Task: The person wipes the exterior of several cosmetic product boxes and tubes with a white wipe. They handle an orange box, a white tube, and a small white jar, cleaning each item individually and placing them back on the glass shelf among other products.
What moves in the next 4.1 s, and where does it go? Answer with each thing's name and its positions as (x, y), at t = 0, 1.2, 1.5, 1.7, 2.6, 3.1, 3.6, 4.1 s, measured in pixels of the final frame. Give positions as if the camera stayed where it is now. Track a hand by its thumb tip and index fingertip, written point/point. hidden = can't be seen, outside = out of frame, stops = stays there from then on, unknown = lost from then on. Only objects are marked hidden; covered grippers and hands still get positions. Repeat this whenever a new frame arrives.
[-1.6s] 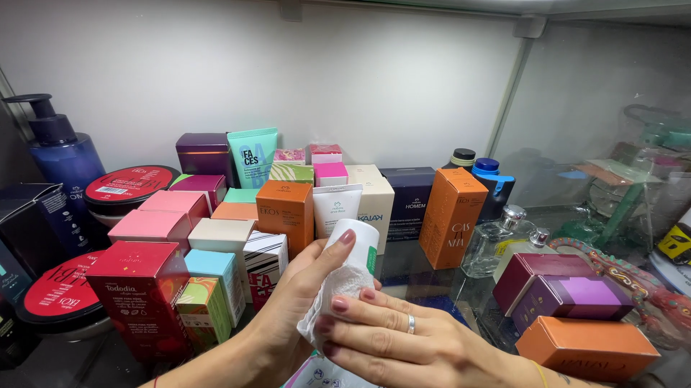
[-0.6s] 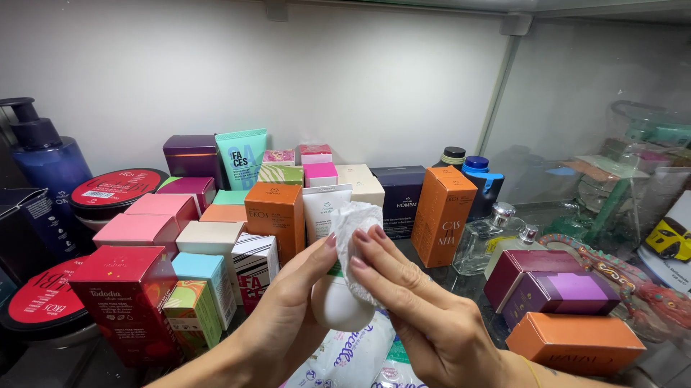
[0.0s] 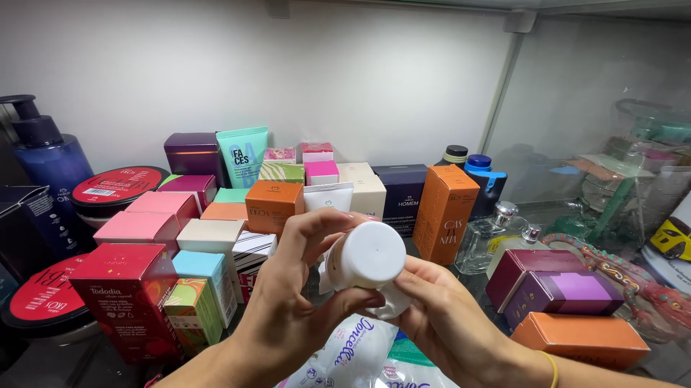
white roll-on jar with green label: (363, 259) (455, 263) (470, 262) (468, 261) (460, 259) stops
white wipe: (389, 300) hidden hidden hidden hidden (328, 367) (330, 259) (347, 218)
white cosmetic tube: (327, 203) (327, 203) (327, 203) (327, 203) (345, 256) (338, 278) (326, 277) (335, 285)
left hand: (378, 295)/(350, 223) (469, 277)/(440, 221) (484, 280)/(460, 232) (475, 282)/(450, 216) (335, 222)/(334, 231) (348, 242)/(348, 208) (318, 219)/(366, 238) (339, 252)/(355, 215)
right hand: (389, 268)/(359, 266) outside outside outside outside outside/(328, 376) (358, 305)/(324, 278) (361, 286)/(338, 234)

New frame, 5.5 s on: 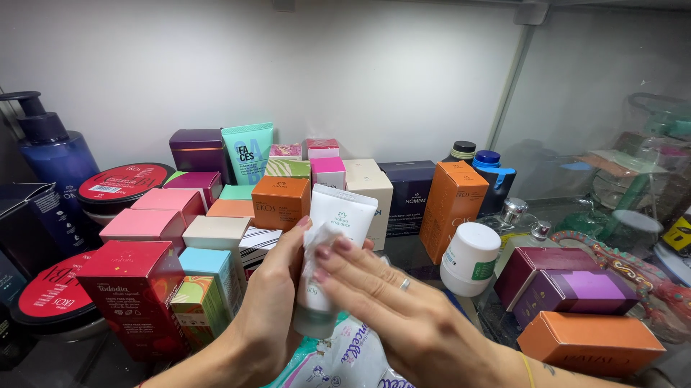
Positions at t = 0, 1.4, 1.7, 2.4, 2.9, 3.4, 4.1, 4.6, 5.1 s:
white wipe: (322, 246) (352, 206) (353, 204) (289, 278) (346, 227) (317, 272) (309, 295) (373, 272) (376, 360)
white cosmetic tube: (330, 259) (328, 292) (334, 294) (330, 284) (323, 302) (327, 294) (323, 294) (313, 287) (343, 297)
left hand: (308, 220)/(354, 227) (329, 228)/(365, 300) (346, 233)/(355, 253) (331, 250)/(380, 252) (289, 216)/(365, 273) (295, 217)/(366, 260) (321, 224)/(339, 252) (271, 213)/(312, 241) (359, 289)/(332, 268)
right hand: (378, 304)/(330, 276) (405, 288)/(343, 254) (417, 269)/(355, 232) (348, 347)/(301, 314) (398, 287)/(345, 262) (346, 335)/(313, 316) (366, 364)/(323, 338) (385, 276)/(350, 242) (341, 317)/(329, 320)

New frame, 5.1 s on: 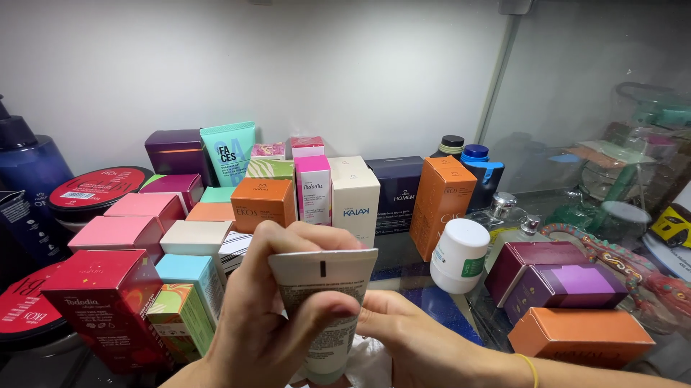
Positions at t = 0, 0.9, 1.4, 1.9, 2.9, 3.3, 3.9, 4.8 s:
white cosmetic tube: (325, 302) (326, 289) (335, 272) (350, 259) (407, 220) stops
cream Kaiak box with blue lettering: (355, 208) (355, 208) (355, 208) (355, 208) (355, 208) (355, 208) (364, 213) (364, 271)
left hand: (343, 292)/(315, 271) (374, 311)/(325, 250) (355, 274)/(342, 225) (364, 301)/(346, 216) (420, 262)/(392, 262) (365, 228)/(384, 197) (344, 225)/(356, 191) (355, 285)/(370, 268)
right hand: (330, 318)/(318, 322) (334, 305)/(330, 300) unknown

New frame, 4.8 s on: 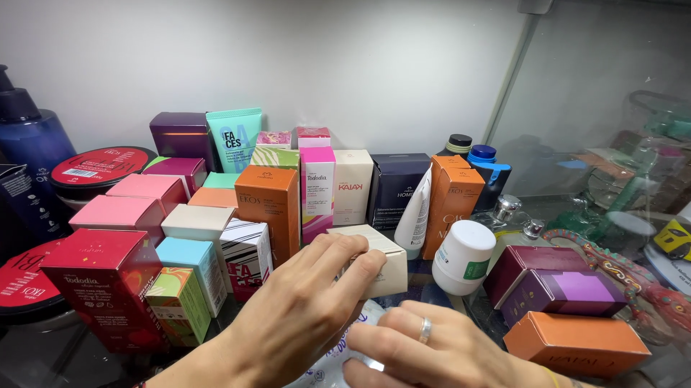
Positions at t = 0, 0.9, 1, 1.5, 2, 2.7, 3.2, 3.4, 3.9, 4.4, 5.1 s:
white wipe: hidden hidden hidden hidden (447, 321) hidden hidden hidden hidden hidden (516, 282)
cream Kaiak box with blue lettering: (373, 262) (379, 272) (379, 273) (379, 274) (379, 269) (374, 264) (371, 264) (368, 263) (370, 262) (369, 262) (360, 251)
left hand: (363, 275)/(379, 259) (364, 290)/(383, 267) (363, 289)/(384, 265) (357, 288)/(375, 276) (361, 285)/(365, 265) (358, 273)/(355, 288) (370, 285)/(360, 297) (370, 285)/(363, 298) (366, 286)/(359, 292) (375, 288)/(373, 291) (345, 273)/(361, 227)
right hand: (359, 365)/(358, 361) (401, 294)/(396, 274) (403, 293)/(396, 273) (404, 301)/(398, 273) (412, 304)/(391, 292) (395, 310)/(379, 297) (408, 297)/(398, 282) (412, 295)/(393, 288) (395, 299)/(384, 284) (392, 307)/(398, 293) (473, 256)/(471, 229)

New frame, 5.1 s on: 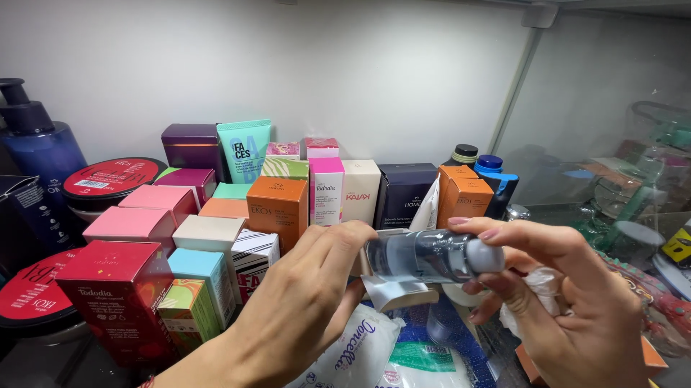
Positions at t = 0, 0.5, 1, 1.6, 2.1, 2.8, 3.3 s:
white wipe: (534, 296) (524, 307) (512, 319) (454, 328) (426, 309) (434, 272) (415, 300)
cream Kaiak box with blue lettering: (373, 264) (374, 261) (383, 257) (369, 237) (370, 223) stops
blue glass perfume bottle: (430, 257) (407, 278) (436, 268) (386, 332) (377, 303) (381, 309) (371, 283)
left hand: (357, 286)/(374, 240) (370, 285)/(385, 248) (372, 279)/(378, 242) (356, 252)/(348, 188) (375, 273)/(356, 235) (406, 325)/(389, 292) (387, 306)/(368, 255)
right hand: (488, 270)/(486, 242) (436, 313)/(425, 269) (448, 306)/(468, 261) (412, 327)/(396, 281) (389, 290)/(380, 249) (423, 279)/(441, 241) (406, 301)/(395, 280)

